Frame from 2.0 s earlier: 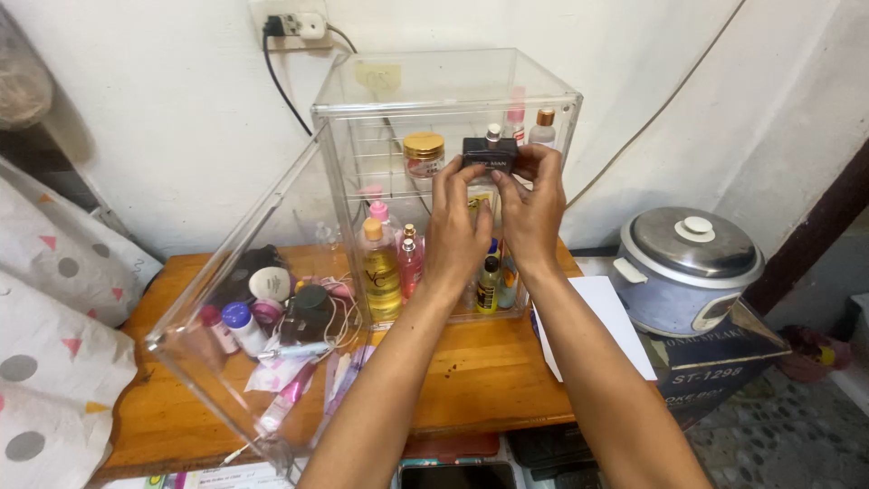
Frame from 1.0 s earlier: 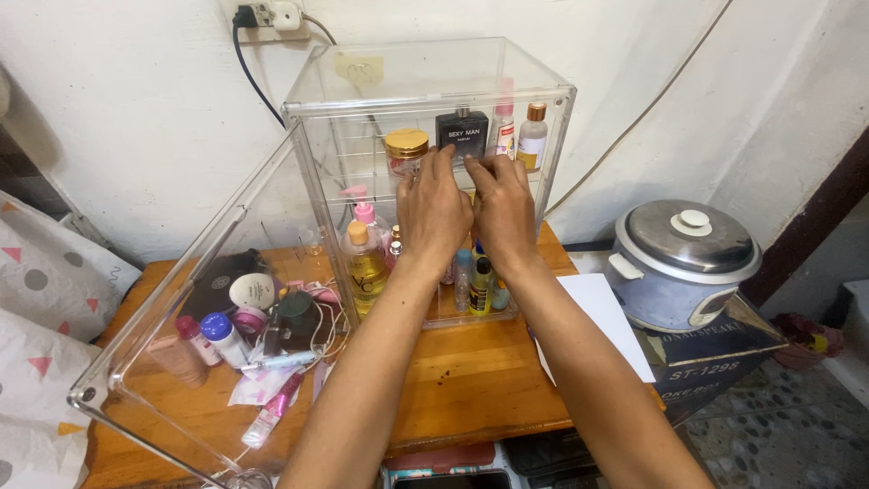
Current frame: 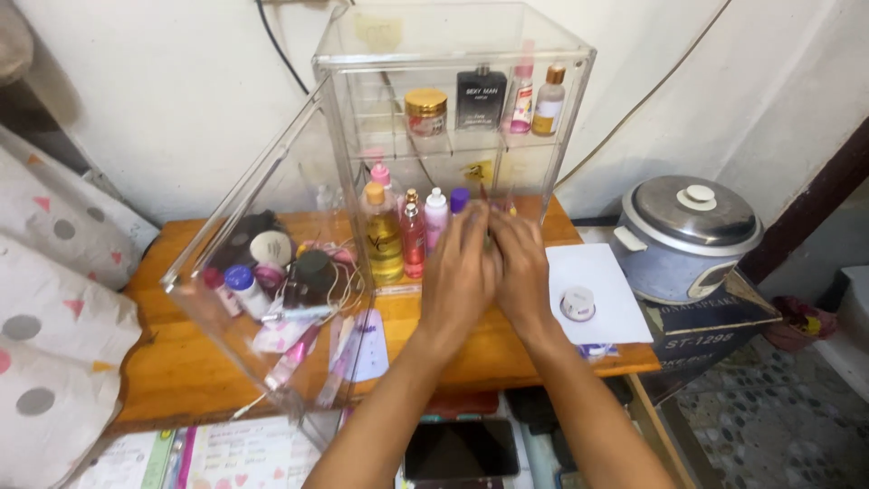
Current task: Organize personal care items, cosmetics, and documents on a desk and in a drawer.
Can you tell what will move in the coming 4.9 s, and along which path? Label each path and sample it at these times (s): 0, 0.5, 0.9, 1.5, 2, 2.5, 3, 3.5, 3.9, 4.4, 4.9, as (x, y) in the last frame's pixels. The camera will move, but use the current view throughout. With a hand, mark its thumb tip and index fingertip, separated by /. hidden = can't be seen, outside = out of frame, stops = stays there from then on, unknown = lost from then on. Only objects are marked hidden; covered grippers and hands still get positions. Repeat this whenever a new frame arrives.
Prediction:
clear acrylic cabinet door: (278, 265) (290, 272) (374, 247) (464, 217) (464, 217) (464, 217) (464, 217) (464, 217) (464, 217) (424, 234) (306, 258)
peach cosmetic tube: (204, 306) (204, 306) (204, 306) (204, 306) (204, 306) (206, 301) (215, 320) (313, 356) (481, 410) (461, 483) outside
small red-capped pink bottle: (221, 292) (221, 292) (221, 292) (221, 292) (221, 292) (205, 276) (208, 293) (314, 334) (493, 403) (475, 459) outside
white bottle with blue cap: (247, 291) (247, 291) (247, 291) (247, 291) (247, 291) (242, 282) (246, 301) (370, 336) (575, 436) (545, 424) (388, 431)
small pink jar: (269, 277) (269, 277) (269, 277) (269, 277) (269, 277) (298, 282) (336, 287) (387, 295) (556, 377) (510, 387) (359, 411)
left hand: (483, 247)/(482, 207) (426, 431)/(442, 426) (386, 467)/(354, 409) (401, 480)/(377, 386) (191, 304)/(124, 290) (229, 299)/(202, 272) (236, 316)/(224, 296) (339, 352)/(325, 312) (513, 430)/(493, 391) (508, 475)/(468, 442) outside/(312, 462)
right hand: (491, 242)/(488, 214) (419, 336)/(408, 313) (384, 377)/(394, 326) (391, 371)/(417, 339) (238, 293)/(258, 240) (233, 314)/(241, 253) (236, 319)/(243, 281) (339, 349)/(365, 295) (553, 460)/(572, 375) (556, 443)/(523, 377) (388, 449)/(367, 394)

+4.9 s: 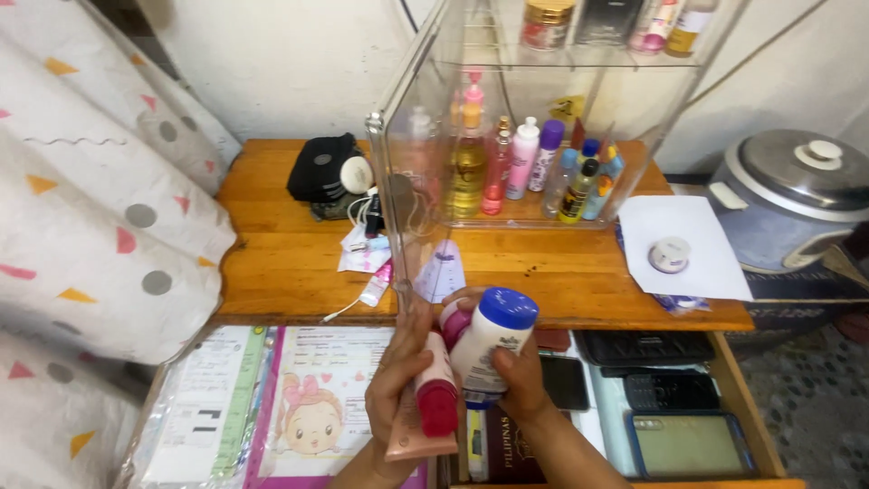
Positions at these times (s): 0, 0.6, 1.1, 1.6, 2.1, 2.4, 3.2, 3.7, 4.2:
clear acrylic cabinet door: (421, 170) (388, 161) (343, 166) stops
peach cosmetic tube: (414, 428) (463, 349) (522, 275) (556, 250) (558, 254) (554, 257) (543, 256) (541, 197) (540, 179)
small red-capped pink bottle: (434, 384) (471, 322) (534, 258) (565, 229) (577, 251) (573, 250) (571, 259) stops
white bottle with blue cap: (492, 342) (502, 293) (598, 268) (608, 254) (607, 255) (607, 255) (609, 259) (600, 266) (600, 266)
left hand: (469, 390)/(429, 354) (491, 344)/(447, 299) (536, 285)/(521, 256) (572, 262)/(554, 242) (570, 271)/(561, 255) (570, 269)/(557, 254) (546, 266)/(537, 253) (531, 208)/(527, 195) (536, 204)/(528, 179)
right hand: (499, 355)/(470, 307) (488, 309)/(498, 268) (578, 277)/(606, 252) (588, 264)/(618, 240) (591, 263)/(619, 242) (590, 266)/(625, 244) (596, 269)/(639, 241) (587, 186)/(591, 158) (557, 168)/(551, 161)

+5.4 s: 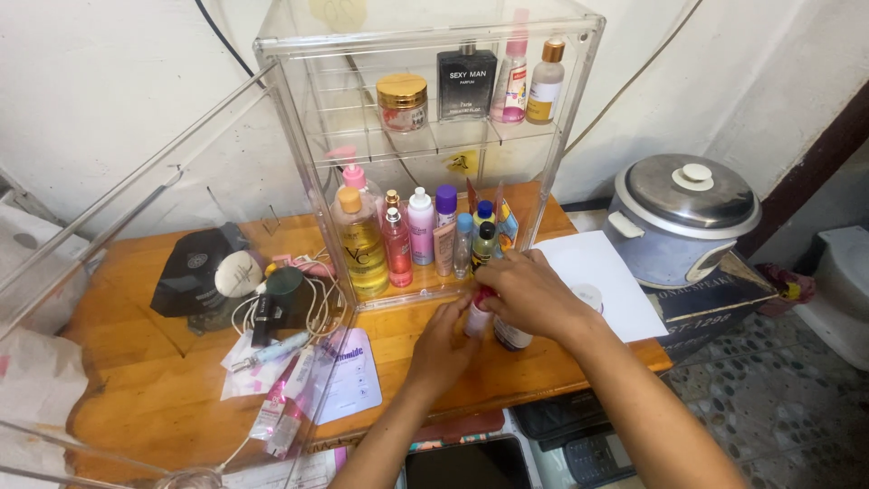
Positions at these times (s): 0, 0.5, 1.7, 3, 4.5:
small red-capped pink bottle: (479, 311) (433, 261) (420, 256) stops
white bottle with blue cap: (512, 331) (512, 331) (518, 320) (451, 276) (439, 260)
left hand: (474, 338)/(466, 294) (440, 281)/(423, 257) (456, 317)/(436, 297) (441, 306)/(425, 270) (440, 307)/(428, 277)
right hand: (486, 305)/(487, 294) (461, 275)/(449, 253) (518, 323)/(516, 290) (441, 286)/(472, 246) (445, 284)/(451, 280)

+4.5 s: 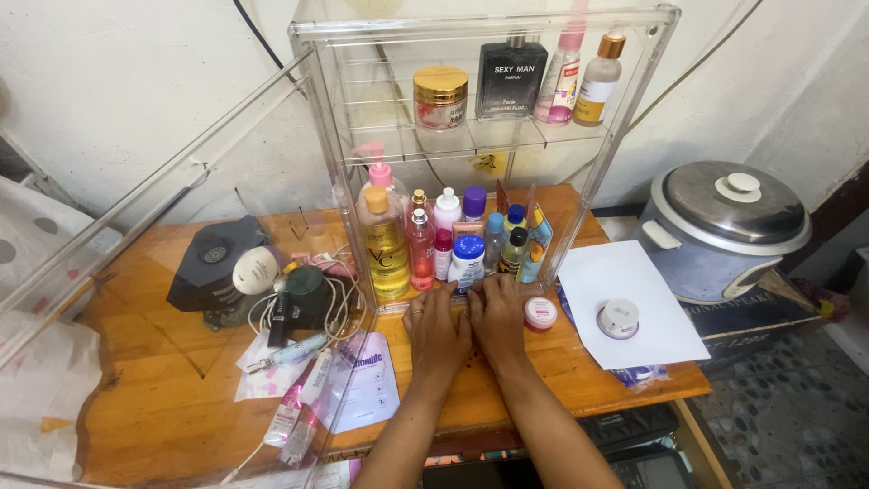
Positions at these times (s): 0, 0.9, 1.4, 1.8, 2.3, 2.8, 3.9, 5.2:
small pink jar: (540, 314) (524, 319) (505, 334) (505, 332) (511, 347) (491, 330) (378, 123) (347, 108)
left hand: (465, 315)/(453, 283) (485, 349)/(493, 319) (495, 363)/(493, 316) (495, 355)/(491, 327) (499, 350)/(484, 336) (491, 345)/(478, 318) (396, 205)/(377, 150) (624, 335)/(630, 291)
right hand: (471, 290)/(478, 286) (508, 346)/(518, 319) (507, 346)/(514, 322) (511, 342)/(512, 313) (500, 359)/(498, 342) (497, 349)/(502, 313) (410, 162)/(372, 107) (636, 305)/(622, 278)

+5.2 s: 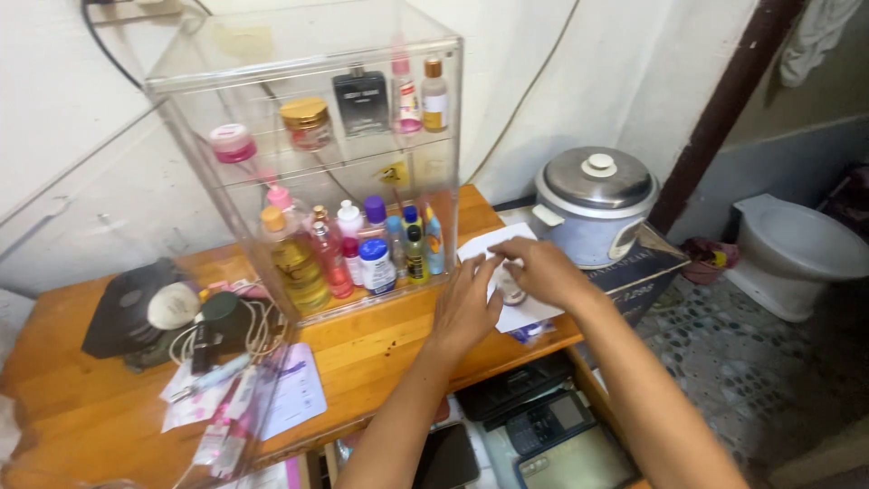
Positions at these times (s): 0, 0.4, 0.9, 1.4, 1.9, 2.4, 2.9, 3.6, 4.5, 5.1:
white jar with purple lid: (511, 288) (498, 287) (401, 222) (251, 142) (229, 151) stops
white and purple sachet: (292, 390) (292, 390) (292, 390) (292, 390) (292, 390) (292, 390) (292, 390) (292, 390) (301, 375) (306, 395)
left hand: (500, 293)/(497, 256) (489, 318)/(482, 286) (390, 252)/(373, 204) (281, 223)/(241, 171) (274, 220)/(226, 173) (286, 236)/(236, 191) (309, 366)/(266, 315) (298, 488)/(276, 437) (305, 461)/(301, 413) (325, 453)/(309, 405)
right hand: (503, 266)/(491, 248) (499, 297)/(493, 266) (399, 240)/(408, 206) (257, 166)/(266, 124) (240, 163)/(239, 124) (277, 178)/(256, 118) (298, 304)/(284, 269) (305, 413)/(299, 397) (322, 368)/(341, 367) (337, 378)/(350, 374)

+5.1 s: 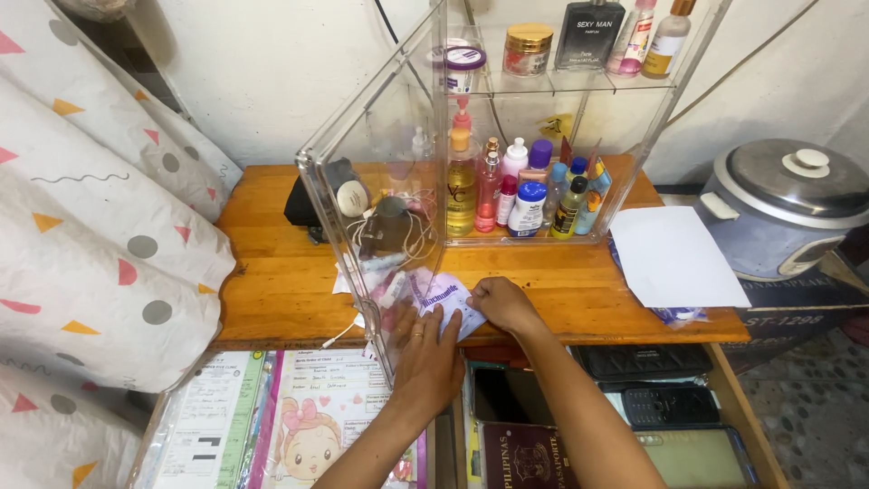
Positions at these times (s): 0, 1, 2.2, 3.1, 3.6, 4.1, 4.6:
white and purple sachet: (449, 304) (432, 320) (418, 322) (408, 314) (403, 315) (403, 320) (387, 326)
left hand: (458, 356)/(455, 312) (389, 320)/(378, 285) (361, 303)/(369, 277) (375, 292)/(388, 288) (343, 294)/(346, 282) (340, 301)/(348, 279) (343, 309)/(353, 297)
right hand: (468, 302)/(478, 303) (447, 317)/(458, 293) (439, 358)/(434, 326) (432, 354)/(428, 320) (429, 353)/(424, 319) (431, 355)/(425, 326) (424, 355)/(403, 320)

